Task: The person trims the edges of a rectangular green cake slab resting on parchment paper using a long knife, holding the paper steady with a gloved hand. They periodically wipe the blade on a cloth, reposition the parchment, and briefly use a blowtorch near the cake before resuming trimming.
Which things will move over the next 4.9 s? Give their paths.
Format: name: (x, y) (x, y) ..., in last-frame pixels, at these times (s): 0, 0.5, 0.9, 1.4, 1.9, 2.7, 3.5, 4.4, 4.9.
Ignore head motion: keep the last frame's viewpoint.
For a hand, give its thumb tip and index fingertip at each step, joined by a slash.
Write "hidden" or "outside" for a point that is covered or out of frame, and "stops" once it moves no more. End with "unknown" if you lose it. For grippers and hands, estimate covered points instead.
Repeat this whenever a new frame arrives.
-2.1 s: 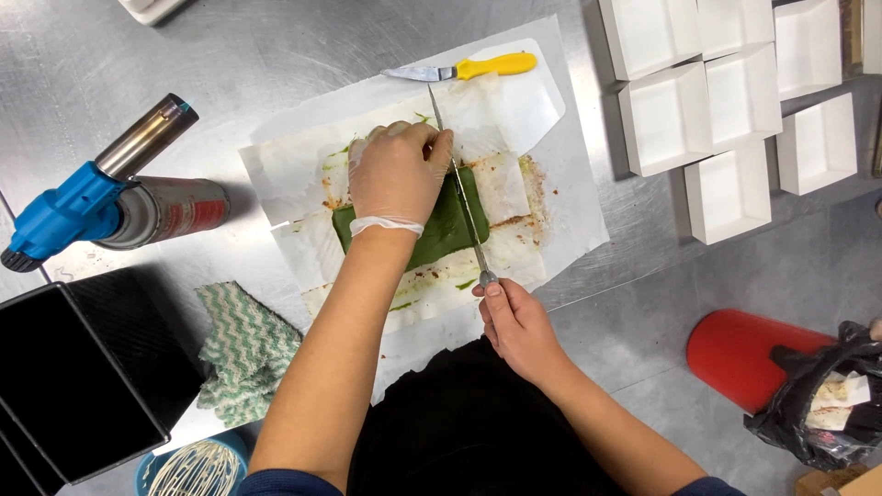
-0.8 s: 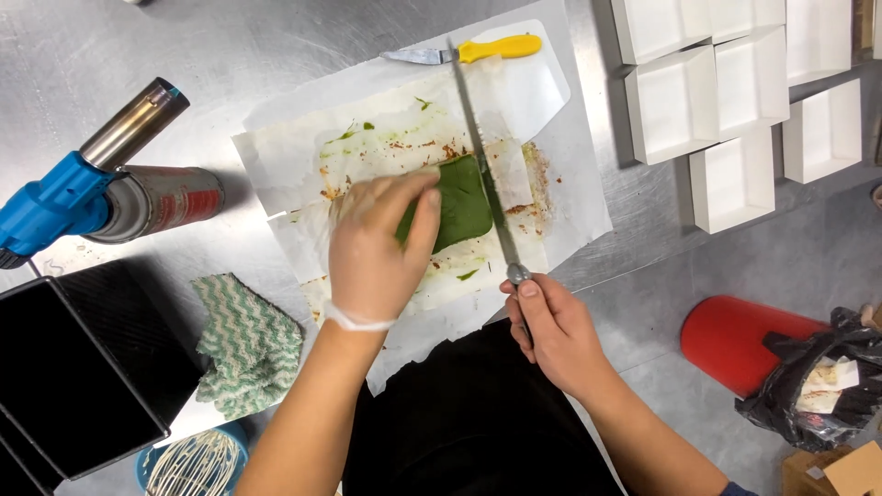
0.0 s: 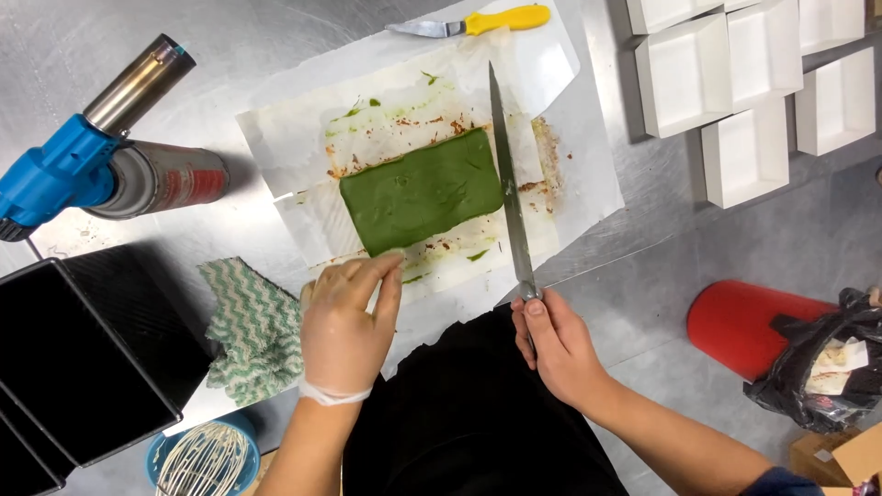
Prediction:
long knife with black handle: (515, 227) (470, 195) (461, 194) (475, 185) (505, 186) (579, 219) (470, 193) (467, 192) (462, 190)
left hand: (396, 274)/(395, 261) (402, 176)/(421, 132) (403, 171)/(434, 119) (386, 188)/(405, 136) (385, 305)/(390, 288) (426, 340)/(430, 326) (412, 334)/(416, 319) (414, 238)/(413, 209) (405, 155)/(426, 97)
right hand: (533, 301)/(513, 313) (489, 266)/(475, 282) (480, 265)/(468, 278) (491, 263)/(477, 277) (514, 265)/(494, 276) (567, 287)/(540, 294) (495, 261)/(476, 276) (488, 256)/(472, 273) (485, 255)/(469, 273)

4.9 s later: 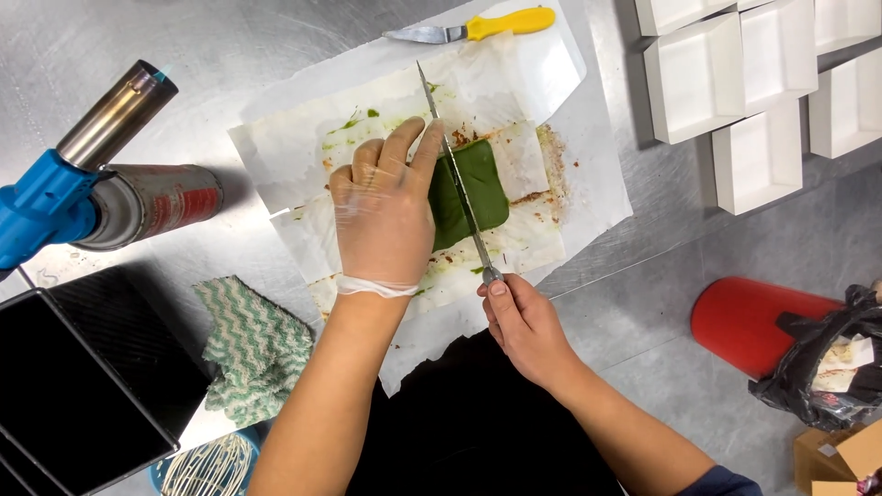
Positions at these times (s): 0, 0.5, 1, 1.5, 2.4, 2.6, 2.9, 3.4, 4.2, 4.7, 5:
long knife with black handle: (470, 215) (468, 217) (468, 216) (467, 217) (586, 206) (576, 229) (565, 238) (540, 240) (456, 236) (458, 234) (452, 231)
left hand: (412, 187)/(433, 128) (408, 179)/(434, 129) (411, 179)/(436, 131) (410, 175)/(433, 132) (349, 341)/(349, 315) (360, 355)/(359, 329) (387, 367)/(392, 343) (394, 373)/(403, 350) (460, 368)/(457, 324) (422, 348)/(425, 319) (378, 280)/(392, 233)
right hand: (495, 283)/(479, 300) (493, 284)/(476, 302) (492, 282)/(477, 301) (489, 283)/(476, 304) (579, 285)/(554, 296) (569, 290)/(549, 303) (561, 299)/(540, 311) (542, 315)/(519, 325) (481, 311)/(463, 325) (482, 306)/(465, 322) (477, 303)/(462, 320)

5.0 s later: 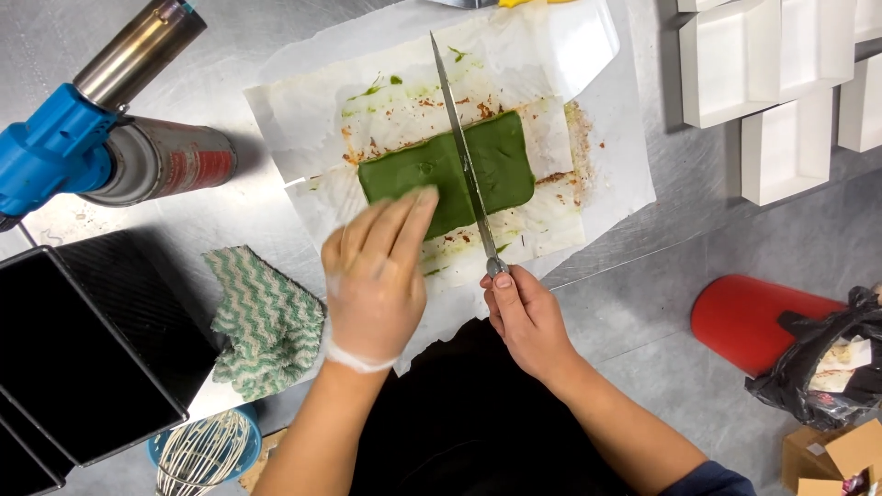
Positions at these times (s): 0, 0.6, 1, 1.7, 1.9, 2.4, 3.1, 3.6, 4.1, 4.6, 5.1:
long knife with black handle: (477, 200) (474, 200) (473, 200) (472, 198) (471, 197) (473, 198) (473, 197) (620, 180) (497, 245) (458, 212) (456, 213)
left hand: (405, 244)/(424, 193) (428, 184)/(453, 124) (431, 187)/(457, 128) (426, 173)/(454, 115) (425, 170)/(454, 112) (423, 164)/(451, 108) (415, 178)/(438, 114) (368, 318)/(376, 292) (466, 349)/(472, 325) (464, 333)/(464, 294) (461, 331)/(460, 293)
right hand: (500, 275)/(482, 293) (496, 272)/(478, 291) (496, 273)/(478, 290) (493, 271)/(477, 291) (491, 271)/(476, 291) (491, 270)/(476, 291) (499, 268)/(484, 290) (603, 288)/(568, 294) (517, 326)/(500, 336) (482, 293)/(476, 315) (479, 290)/(473, 312)

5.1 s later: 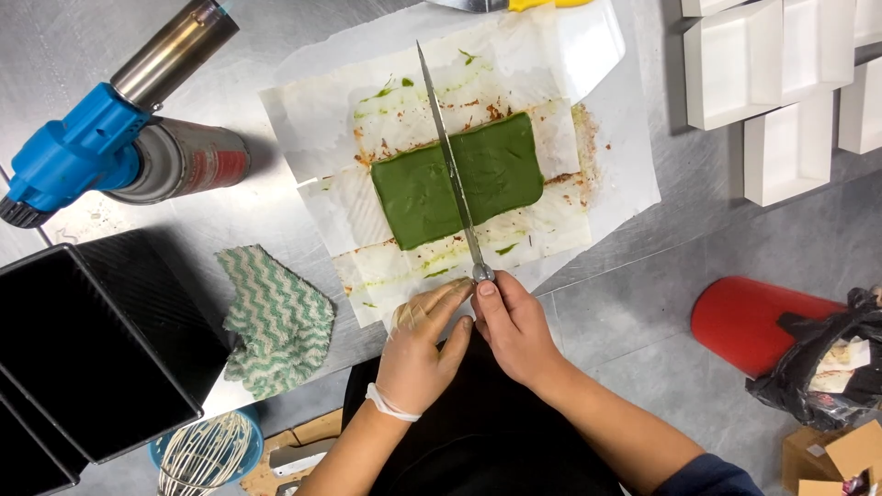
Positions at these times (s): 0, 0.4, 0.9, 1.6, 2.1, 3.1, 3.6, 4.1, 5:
long knife with black handle: (463, 208) (463, 209) (463, 207) (462, 209) (464, 211) (530, 185) (452, 216) stops
left hand: (468, 324)/(467, 286) (467, 324)/(467, 285) (466, 324)/(467, 286) (467, 324)/(467, 286) (466, 324)/(465, 288) (440, 326)/(440, 294) stops
right hand: (485, 284)/(479, 306) (484, 284)/(480, 307) (483, 284)/(477, 305) (479, 285)/(474, 305) (481, 284)/(476, 310) (532, 289)/(506, 297) (473, 298)/(456, 308) (466, 292)/(451, 304) (464, 291)/(451, 304)

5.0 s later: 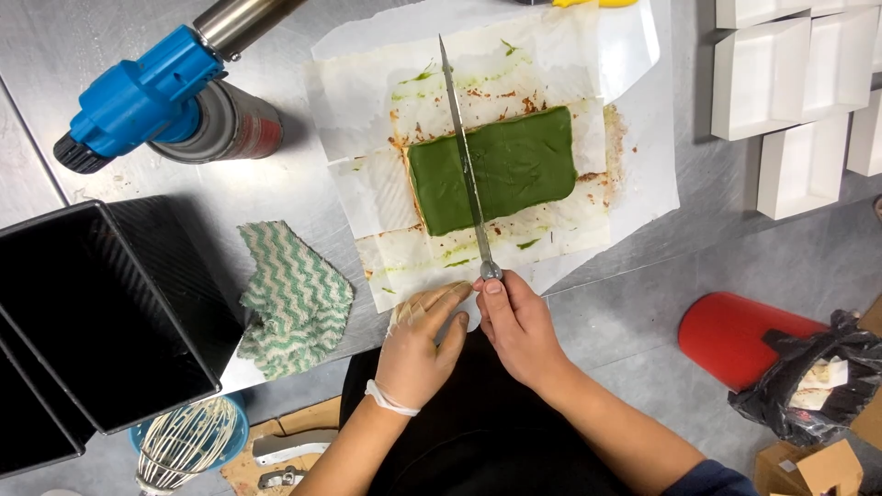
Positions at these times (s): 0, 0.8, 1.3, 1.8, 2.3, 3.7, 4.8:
long knife with black handle: (475, 204) (472, 203) (562, 172) (476, 195) (461, 197) (454, 200) (624, 250)
left hand: (464, 318)/(466, 289) (464, 318)/(468, 287) (462, 317)/(466, 288) (460, 317)/(463, 288) (458, 318)/(464, 286) (458, 319)/(461, 290) (424, 343)/(427, 320)
right hand: (490, 282)/(473, 294) (485, 278)/(472, 297) (549, 287)/(517, 293) (492, 282)/(469, 293) (478, 281)/(459, 296) (469, 275)/(456, 293) (609, 293)/(597, 308)

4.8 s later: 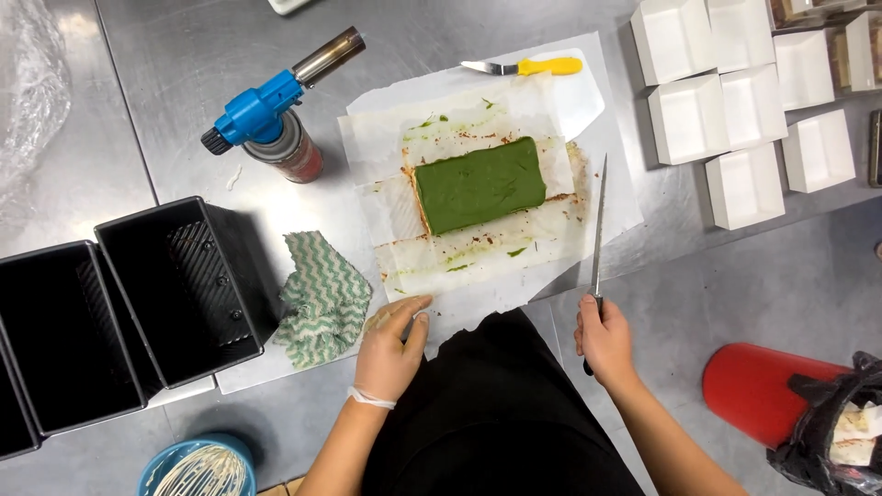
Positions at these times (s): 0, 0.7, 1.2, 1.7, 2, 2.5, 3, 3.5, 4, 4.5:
long knife with black handle: (597, 259) (617, 259) (619, 271) (628, 271) (668, 244) outside outside (461, 188) (446, 187) (443, 190)
left hand: (423, 317)/(426, 300) (348, 405)/(355, 409) (408, 409)/(398, 402) (385, 405)/(379, 397) (351, 404)/(347, 401) (332, 386)/(333, 384) (321, 387)/(319, 388) stops
right hand: (588, 296)/(582, 313) (629, 314)/(636, 309) (638, 325)/(643, 314) (612, 331)/(621, 332) (600, 332)/(619, 323) outside/(767, 463) (657, 343)/(674, 334) (482, 251)/(465, 266) (462, 242)/(448, 258) (458, 242)/(445, 260)

